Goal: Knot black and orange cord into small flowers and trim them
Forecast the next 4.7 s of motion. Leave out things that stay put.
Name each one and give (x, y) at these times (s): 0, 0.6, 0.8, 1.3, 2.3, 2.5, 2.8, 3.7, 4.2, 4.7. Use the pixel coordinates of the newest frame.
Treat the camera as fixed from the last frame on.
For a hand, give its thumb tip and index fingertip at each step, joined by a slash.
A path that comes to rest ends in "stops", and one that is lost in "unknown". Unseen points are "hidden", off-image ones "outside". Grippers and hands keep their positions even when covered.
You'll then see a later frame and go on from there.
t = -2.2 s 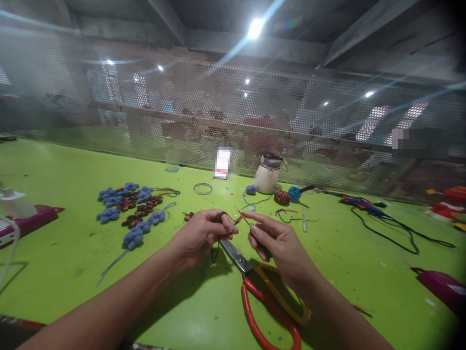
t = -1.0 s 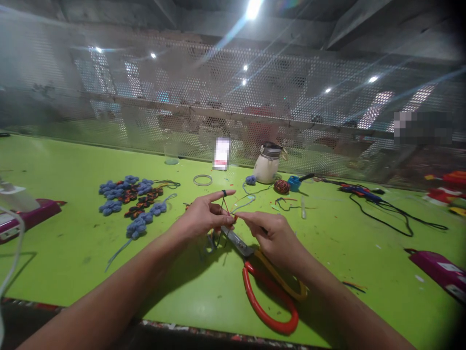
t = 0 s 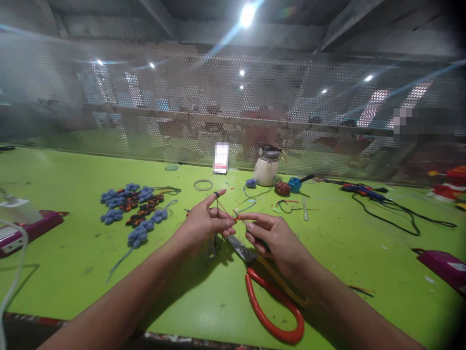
crochet hook with green handle: (253, 232) (254, 226) (253, 228) (251, 234) (266, 220) (267, 221) (266, 221) (256, 226) (255, 230) (256, 224)
left hand: (239, 223)/(225, 192) (242, 225)/(235, 199) (242, 229)/(233, 199) (240, 224)/(238, 199) (240, 222)/(236, 192) (239, 221)/(236, 192) (237, 220)/(238, 196) (244, 229)/(246, 199) (241, 219)/(241, 201) (236, 219)/(240, 206)
right hand: (243, 224)/(237, 218) (249, 227)/(236, 214) (247, 228)/(234, 218) (244, 220)/(243, 220) (261, 222)/(252, 218) (262, 222)/(252, 219) (264, 223)/(253, 220) (248, 226)/(238, 215) (249, 218)/(242, 208) (254, 224)/(240, 218)

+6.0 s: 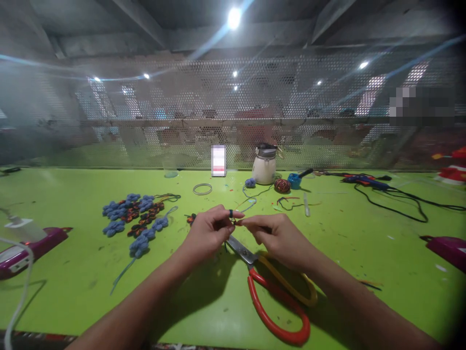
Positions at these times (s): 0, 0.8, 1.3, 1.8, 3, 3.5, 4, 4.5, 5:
crochet hook with green handle: (256, 227) (251, 224) (252, 226) (251, 221) (252, 227) (252, 230) (249, 234) (248, 232) (258, 220)
left hand: (237, 228)/(245, 224) (227, 219)/(230, 208) (223, 227)/(218, 222) (229, 223)/(232, 213) (218, 218)/(229, 206) (238, 230)/(227, 195) (235, 227)/(233, 194) (238, 222)/(228, 194) (238, 221)/(224, 187)
right hand: (251, 229)/(237, 229) (251, 228)/(232, 215) (249, 230)/(231, 220) (247, 221)/(236, 211) (250, 229)/(234, 219) (245, 232)/(231, 223) (237, 229)/(231, 223) (242, 221)/(238, 217) (256, 223)/(245, 218)

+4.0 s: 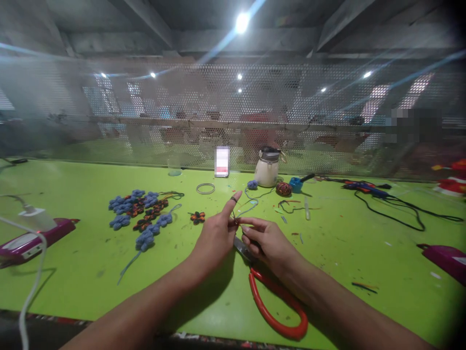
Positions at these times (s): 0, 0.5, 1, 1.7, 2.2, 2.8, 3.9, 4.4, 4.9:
black and orange cord flower piece: (237, 222) (240, 216) (239, 215) (239, 217) (241, 215) (240, 220) (240, 220) (240, 229) (239, 231)
crochet hook with green handle: (252, 233) (252, 231) (262, 219) (265, 221) (258, 226) (255, 226) (255, 224) (257, 233) (257, 234)
left hand: (239, 226)/(238, 194) (243, 220)/(233, 194) (243, 219)/(230, 187) (240, 219)/(236, 193) (243, 220)/(240, 200) (245, 225)/(238, 198) (240, 224)/(242, 207) (245, 230)/(247, 220) (241, 232)/(246, 224)
right hand: (241, 228)/(235, 222) (247, 220)/(242, 216) (260, 222)/(250, 217) (264, 223)/(254, 222) (254, 220)/(246, 221) (248, 224)/(239, 212) (254, 225)/(241, 217) (272, 237)/(242, 231) (273, 243)/(241, 233)

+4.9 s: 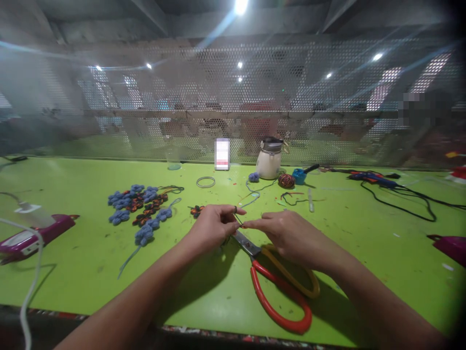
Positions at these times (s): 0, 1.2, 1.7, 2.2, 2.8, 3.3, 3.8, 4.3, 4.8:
black and orange cord flower piece: (240, 225) (232, 210) (233, 212) (239, 209) (241, 212) (238, 217) (241, 219) (241, 212) (238, 209)
crochet hook with green handle: (258, 227) (254, 218) (256, 219) (258, 215) (259, 216) (258, 225) (259, 223) (252, 229) (264, 213)
left hand: (242, 225)/(246, 217) (232, 213)/(235, 201) (229, 217)/(224, 213) (239, 218)/(239, 189) (239, 215)/(239, 193) (245, 222)/(240, 195) (246, 224)/(241, 194) (244, 216)/(235, 189) (241, 213)/(233, 184)
right hand: (275, 236)/(241, 226) (261, 223)/(237, 210) (255, 222)/(238, 212) (254, 215)/(243, 204) (256, 218)/(242, 207) (250, 224)/(238, 216) (249, 223)/(240, 220) (245, 214)/(241, 212) (259, 214)/(247, 210)

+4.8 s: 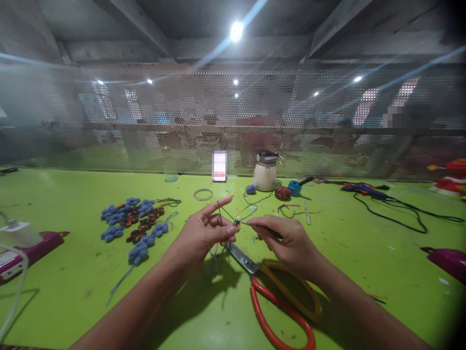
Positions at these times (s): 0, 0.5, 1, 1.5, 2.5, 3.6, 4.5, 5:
black and orange cord flower piece: (237, 225) (237, 224) (236, 225) (236, 223) (239, 230) (236, 232) (240, 236) (241, 237)
crochet hook with green handle: (262, 228) (263, 229) (259, 234) (254, 237) (258, 237) (258, 238) (261, 240) (261, 241)
left hand: (240, 230)/(232, 199) (238, 227)/(233, 200) (239, 228)/(234, 201) (238, 226)/(232, 200) (240, 237)/(245, 210) (238, 234)/(238, 217) (242, 236)/(242, 219) (241, 238)/(245, 221)
right hand: (258, 230)/(245, 225) (262, 229)/(249, 228) (255, 232)/(248, 233) (247, 231)/(240, 224) (247, 235)/(237, 225) (260, 240)/(241, 234) (268, 244)/(242, 237) (273, 246)/(242, 239)

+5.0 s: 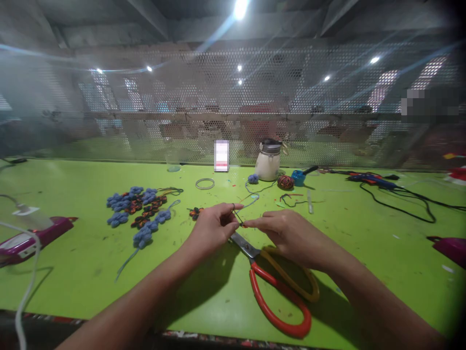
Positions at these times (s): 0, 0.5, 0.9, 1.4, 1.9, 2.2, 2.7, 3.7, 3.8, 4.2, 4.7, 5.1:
black and orange cord flower piece: (241, 224) (238, 209) (234, 210) (233, 213) (238, 213) (239, 214) (240, 217) (239, 219) (240, 220) (239, 216) (241, 214) (239, 212)
crochet hook with green handle: (261, 227) (250, 225) (254, 220) (256, 222) (256, 218) (257, 222) (259, 221) (258, 227) (258, 228) (252, 233) (260, 219) (263, 216)
left hand: (241, 224)/(245, 208) (238, 211)/(236, 194) (236, 212)/(236, 196) (235, 213)/(236, 201) (239, 221)/(240, 210) (239, 224)/(240, 208) (243, 223)/(232, 195) (246, 223)/(238, 192) (246, 225)/(239, 193) (242, 219)/(235, 191) (242, 218)/(231, 189) (241, 216)/(226, 183)
right hand: (273, 232)/(242, 225) (243, 218)/(237, 212) (259, 221)/(238, 210) (256, 224)/(235, 214) (249, 219)/(239, 207) (248, 219)/(239, 203) (251, 222)/(239, 212) (247, 225)/(237, 215) (247, 225)/(237, 217) (241, 218)/(238, 215) (249, 220)/(241, 213) (258, 219)/(247, 213)

